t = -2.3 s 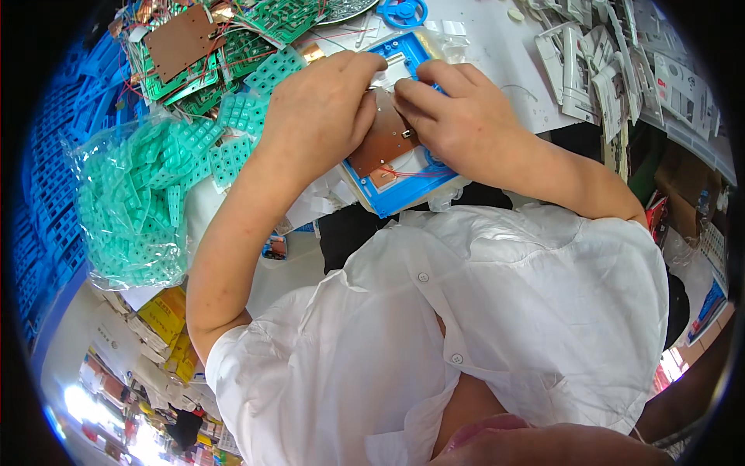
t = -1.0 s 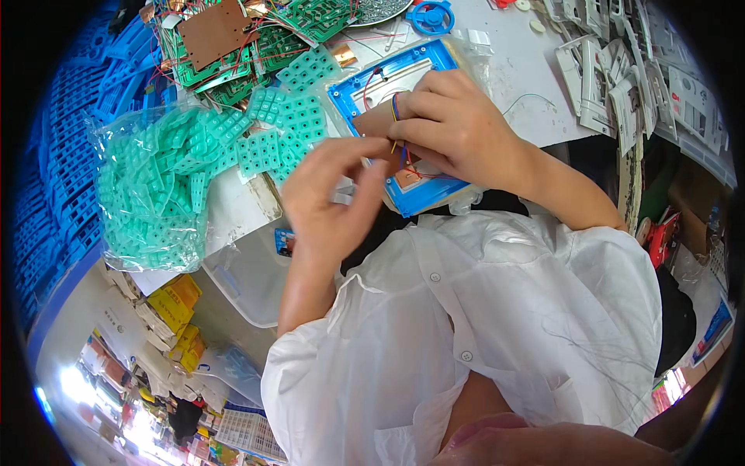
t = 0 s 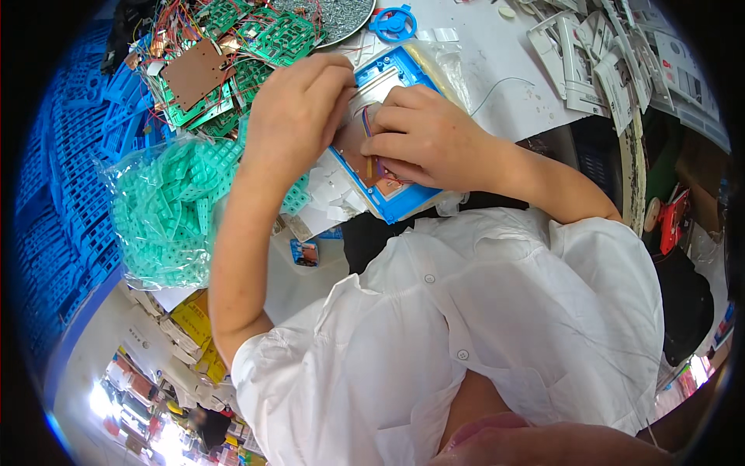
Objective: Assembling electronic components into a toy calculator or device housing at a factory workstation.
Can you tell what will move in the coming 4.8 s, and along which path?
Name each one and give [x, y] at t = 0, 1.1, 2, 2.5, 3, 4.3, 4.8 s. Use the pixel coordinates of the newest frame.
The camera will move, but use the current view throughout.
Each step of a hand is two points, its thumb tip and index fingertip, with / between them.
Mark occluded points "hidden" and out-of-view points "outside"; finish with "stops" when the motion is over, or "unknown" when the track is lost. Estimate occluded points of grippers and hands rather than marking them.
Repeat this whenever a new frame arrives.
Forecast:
thin colored wires with small switch: [367, 130] [351, 101] [355, 103] [351, 103] [382, 117] [358, 116] [366, 112]
left hand: [343, 92]/[346, 82] [347, 98]/[346, 92] [345, 109]/[341, 105] [346, 107]/[339, 103] [376, 127]/[375, 116] [350, 127]/[345, 120] [355, 126]/[353, 119]
right hand: [386, 164]/[378, 155] [369, 90]/[360, 81] [406, 112]/[355, 81] [407, 154]/[352, 131] [354, 62]/[331, 46] [417, 130]/[364, 102] [429, 131]/[400, 99]

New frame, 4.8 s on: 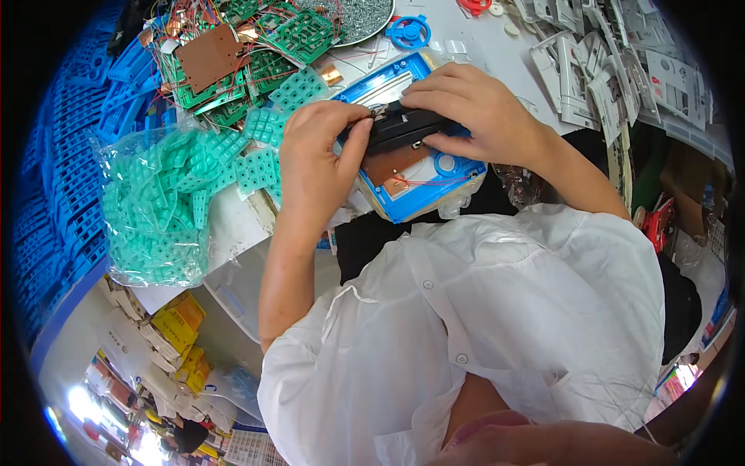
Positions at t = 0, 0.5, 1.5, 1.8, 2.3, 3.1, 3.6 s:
black plastic card-slot module: [398, 128] [408, 135] [402, 141] [398, 148] [394, 150] [395, 158] [398, 161]
left hand: [365, 126]/[363, 119] [370, 127]/[366, 119] [365, 131]/[363, 122] [368, 137]/[371, 132] [373, 126]/[362, 131] [380, 135]/[372, 132] [380, 137]/[369, 139]
right hand: [435, 136]/[412, 102] [431, 144]/[400, 111] [427, 148]/[392, 118] [429, 151]/[396, 127] [432, 148]/[401, 125] [436, 157]/[397, 134] [441, 154]/[400, 134]

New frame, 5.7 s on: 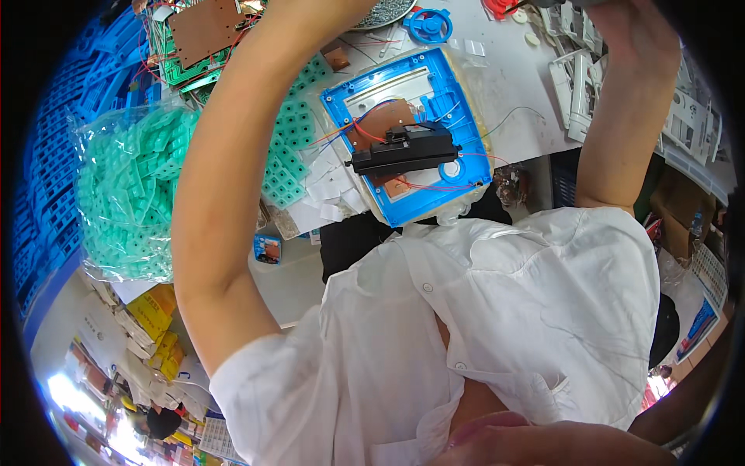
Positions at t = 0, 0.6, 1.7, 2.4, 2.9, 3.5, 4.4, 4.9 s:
black plastic card-slot module: [403, 153] [422, 144] [404, 156] [399, 154] [421, 145] [393, 109] [395, 83] [402, 81]
gray electric screwdriver: hidden [634, 166] [582, 156] [565, 202] [650, 104] [629, 66] [602, 28] [602, 28]
left hand: outside [408, 162]/[413, 149] [407, 179]/[381, 141] [405, 177]/[384, 144] [407, 174]/[391, 139] [364, 106]/[347, 83] [388, 155]/[388, 120] [369, 77]/[362, 54]

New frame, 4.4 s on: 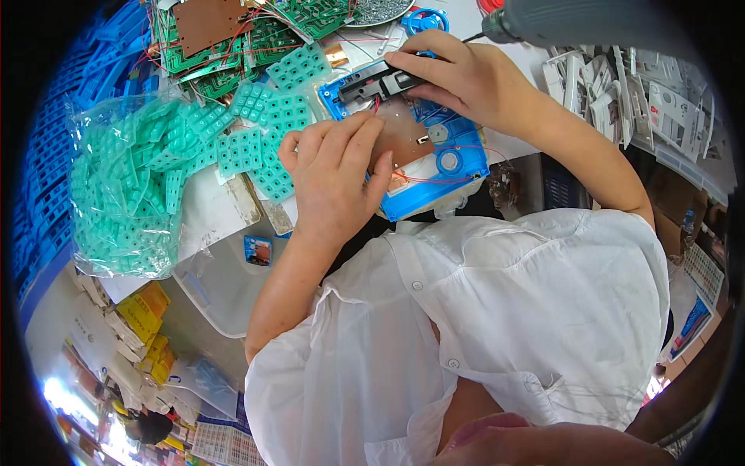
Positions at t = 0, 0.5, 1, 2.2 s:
black plastic card-slot module: [384, 82] [391, 79] [391, 79] [404, 76]
gray electric screwdriver: [588, 21] [588, 21] hidden [572, 21]
left hand: [379, 155]/[378, 119] [359, 76]/[351, 53] outside [408, 91]/[399, 72]
right hand: [420, 93]/[391, 60] [474, 141]/[454, 75] unknown

